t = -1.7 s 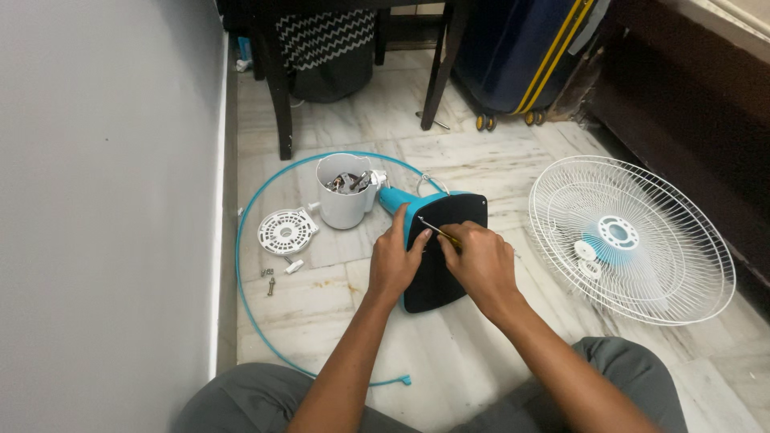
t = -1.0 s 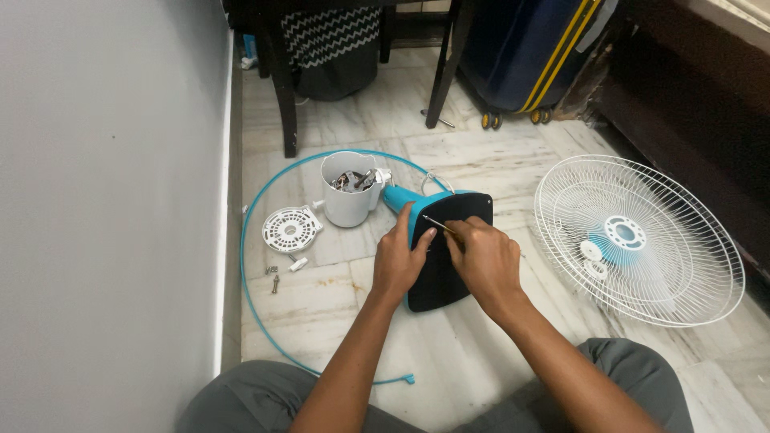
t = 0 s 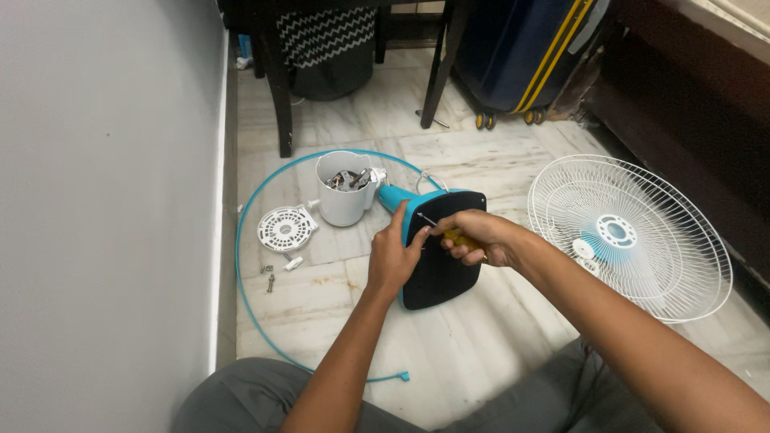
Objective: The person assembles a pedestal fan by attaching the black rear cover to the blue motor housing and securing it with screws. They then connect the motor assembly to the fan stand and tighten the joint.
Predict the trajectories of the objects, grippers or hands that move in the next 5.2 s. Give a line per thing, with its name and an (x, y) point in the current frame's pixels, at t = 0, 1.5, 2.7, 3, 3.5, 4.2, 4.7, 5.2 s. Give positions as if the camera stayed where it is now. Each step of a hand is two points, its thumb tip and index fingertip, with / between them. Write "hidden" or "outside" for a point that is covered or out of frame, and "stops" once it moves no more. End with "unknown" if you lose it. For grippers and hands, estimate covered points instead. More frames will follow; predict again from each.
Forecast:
yellow-handled screwdriver: (449, 235) (435, 221) (437, 224) (436, 230) (436, 222) (440, 232) (436, 219) (442, 229)
right hand: (437, 228)/(444, 237) (446, 231)/(446, 226) (438, 222)/(446, 235) (439, 218)/(433, 231) (444, 234)/(446, 225) (432, 224)/(434, 233) (456, 233)/(449, 219) (439, 228)/(442, 232)

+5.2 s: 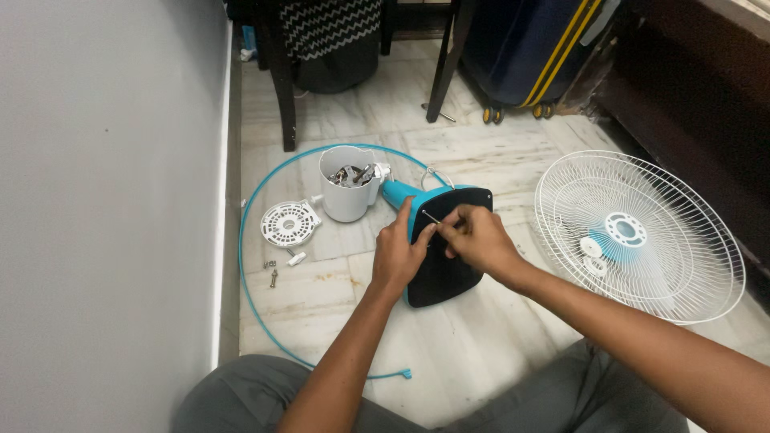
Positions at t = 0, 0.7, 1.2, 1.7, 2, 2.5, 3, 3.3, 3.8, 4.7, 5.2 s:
yellow-handled screwdriver: (446, 227) (444, 221) (447, 227) (445, 222) (436, 219) (438, 226) (447, 231) (436, 225) (432, 219) (436, 219) (516, 271)
small silver screw: (423, 212) (425, 211) (423, 210) (422, 208) (421, 208) (420, 210) (418, 211) (415, 214) (419, 210) (419, 207) (392, 206)
left hand: (434, 225)/(411, 195) (436, 225)/(413, 194) (437, 225)/(410, 193) (435, 224)/(414, 190) (430, 226)/(410, 190) (431, 222)/(410, 191) (430, 229)/(409, 198) (426, 230)/(405, 198) (427, 225)/(405, 195) (426, 226)/(406, 192) (423, 252)/(386, 225)
right hand: (443, 226)/(446, 230) (455, 236)/(452, 223) (446, 215)/(437, 231) (440, 224)/(447, 212) (454, 237)/(448, 226) (438, 219)/(435, 229) (437, 221)/(444, 225) (440, 230)/(443, 226) (445, 235)/(444, 227) (432, 217)/(437, 223) (508, 278)/(516, 274)

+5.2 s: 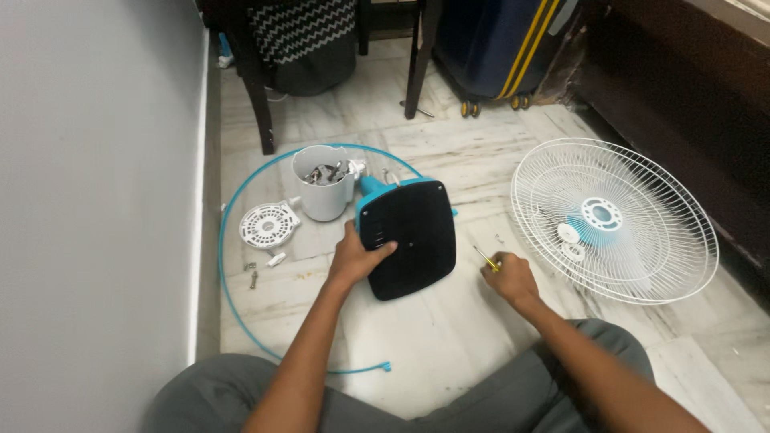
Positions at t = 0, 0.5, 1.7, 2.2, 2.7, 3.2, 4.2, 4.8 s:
blue fan body with black base plate: (405, 237) (407, 232) (405, 225) stops
yellow-handled screwdriver: (491, 262) (507, 244) (469, 261) (465, 261) (466, 256) (465, 258) (470, 272) (461, 272)
left hand: (395, 247)/(359, 222) (395, 262)/(379, 240) (394, 251)/(371, 228) (395, 254)/(383, 239) stops
right hand: (483, 270)/(491, 265) (510, 250)/(506, 241) (453, 260)/(456, 256) (450, 259)/(452, 256) (449, 256)/(455, 249) (447, 257)/(451, 255) (467, 275)/(469, 267) (465, 269)/(457, 278)

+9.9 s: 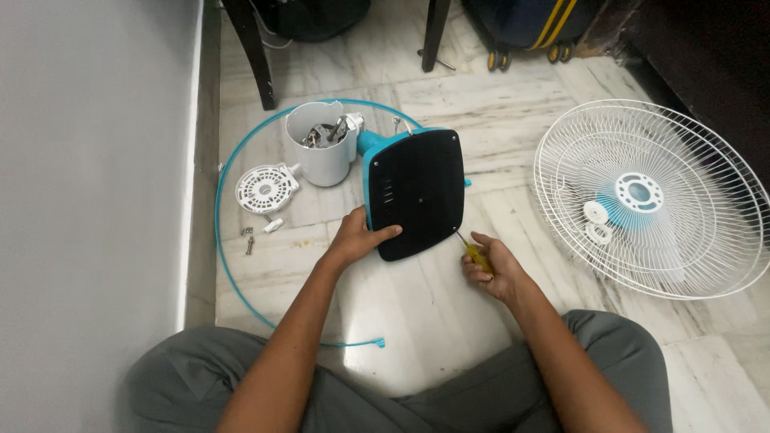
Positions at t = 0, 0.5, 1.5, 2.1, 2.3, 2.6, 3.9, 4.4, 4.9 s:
yellow-handled screwdriver: (475, 254) (469, 240) (469, 238) (472, 241) (472, 245) (469, 238) (489, 243) (517, 222) (518, 212)
small silver screw: (456, 229) (457, 227) (454, 221) (456, 218) (456, 220) (459, 222) (469, 215) stops
left hand: (401, 232)/(389, 215) (400, 233)/(387, 218) (403, 233)/(391, 217) (403, 234)/(386, 214) (403, 235)/(384, 217) (402, 237)/(391, 216) (403, 239)/(388, 221) (410, 236)/(395, 232) (411, 233)/(399, 232)
right hand: (473, 239)/(470, 251) (467, 240)/(473, 243) (466, 243)/(470, 240) (474, 234)/(461, 241) (472, 235)/(463, 243) (465, 243)/(472, 244) (489, 247)/(487, 248) (519, 227)/(520, 212) (514, 214)/(516, 208)

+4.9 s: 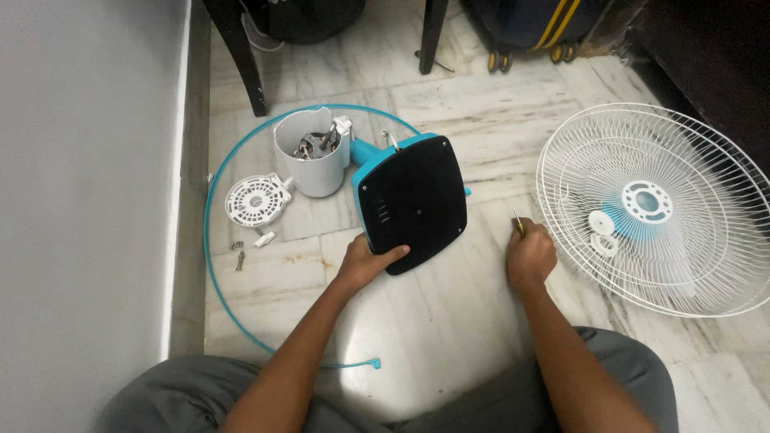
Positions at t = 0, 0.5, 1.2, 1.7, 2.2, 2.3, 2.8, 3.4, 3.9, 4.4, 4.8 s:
yellow-handled screwdriver: (520, 226) (481, 260) (426, 281) (426, 276) (433, 277) (434, 282) (436, 297) (435, 296) (436, 296) (430, 290) (427, 292)
right hand: (516, 228)/(518, 222) (464, 256)/(462, 251) (413, 284)/(413, 278) (411, 280)/(414, 277) (410, 280)/(418, 279) (418, 288)/(430, 282) (436, 303)/(439, 296) (436, 302)/(436, 294) (436, 302)/(438, 294) (429, 297)/(431, 293) (435, 285)/(422, 298)

